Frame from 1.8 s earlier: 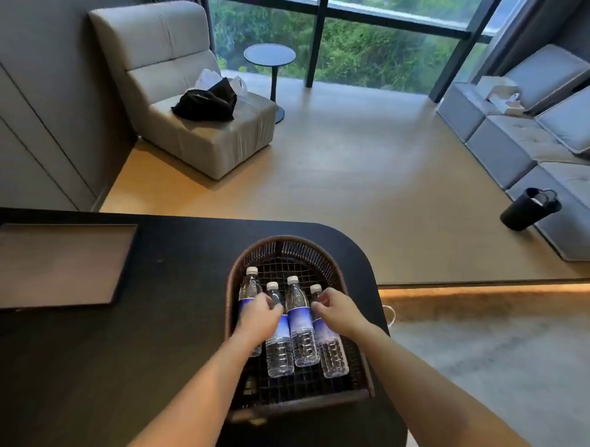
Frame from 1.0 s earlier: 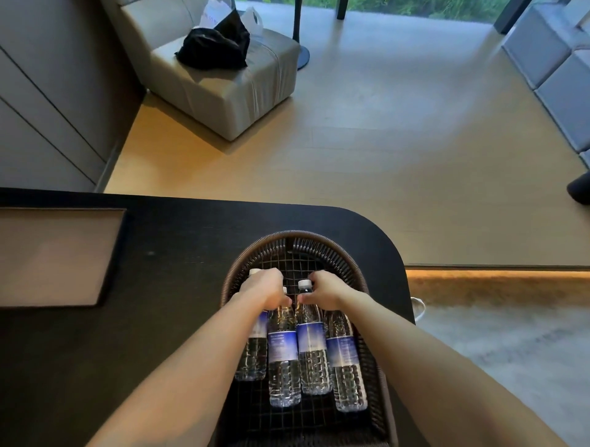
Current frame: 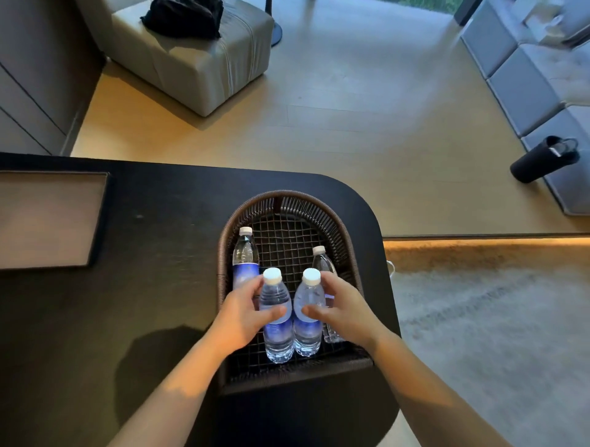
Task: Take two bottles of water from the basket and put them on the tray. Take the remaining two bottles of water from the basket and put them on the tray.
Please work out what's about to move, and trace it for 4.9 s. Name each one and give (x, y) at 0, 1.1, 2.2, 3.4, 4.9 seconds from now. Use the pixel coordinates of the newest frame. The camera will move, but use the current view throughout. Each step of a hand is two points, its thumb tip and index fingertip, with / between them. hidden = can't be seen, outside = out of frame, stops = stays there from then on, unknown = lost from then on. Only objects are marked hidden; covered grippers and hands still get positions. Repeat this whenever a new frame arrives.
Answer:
clear water bottle with blue label: (276, 318) (178, 428) outside outside outside
clear water bottle with blue label: (309, 314) (252, 433) outside outside outside
left hand: (284, 311)/(281, 288) outside/(181, 377) outside outside (41, 356)/(54, 346)
right hand: (306, 308)/(307, 287) outside/(266, 389) outside outside (92, 359)/(132, 329)

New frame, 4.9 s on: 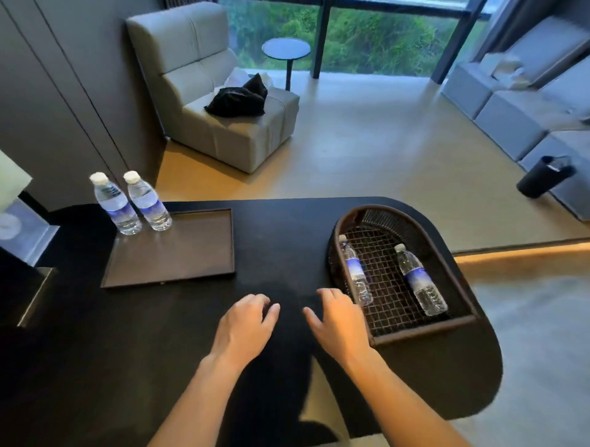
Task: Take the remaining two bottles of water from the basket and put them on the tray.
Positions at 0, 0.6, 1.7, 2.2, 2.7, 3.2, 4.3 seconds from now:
clear water bottle with blue label: (355, 270) (355, 270) (368, 271) (384, 268) (398, 261) (294, 295) (98, 239)
clear water bottle with blue label: (420, 280) (420, 280) (408, 282) (429, 274) (458, 263) (386, 287) (155, 230)
left hand: (277, 302)/(271, 303) (399, 290)/(388, 287) (376, 252)/(355, 256) (396, 261)/(384, 251) (414, 262)/(393, 238) (315, 292)/(288, 261) (110, 239)/(88, 223)
right hand: (303, 307)/(316, 290) (426, 295)/(436, 291) (395, 271)/(409, 274) (418, 269)/(428, 265) (442, 267)/(460, 246) (368, 294)/(382, 260) (146, 240)/(163, 219)

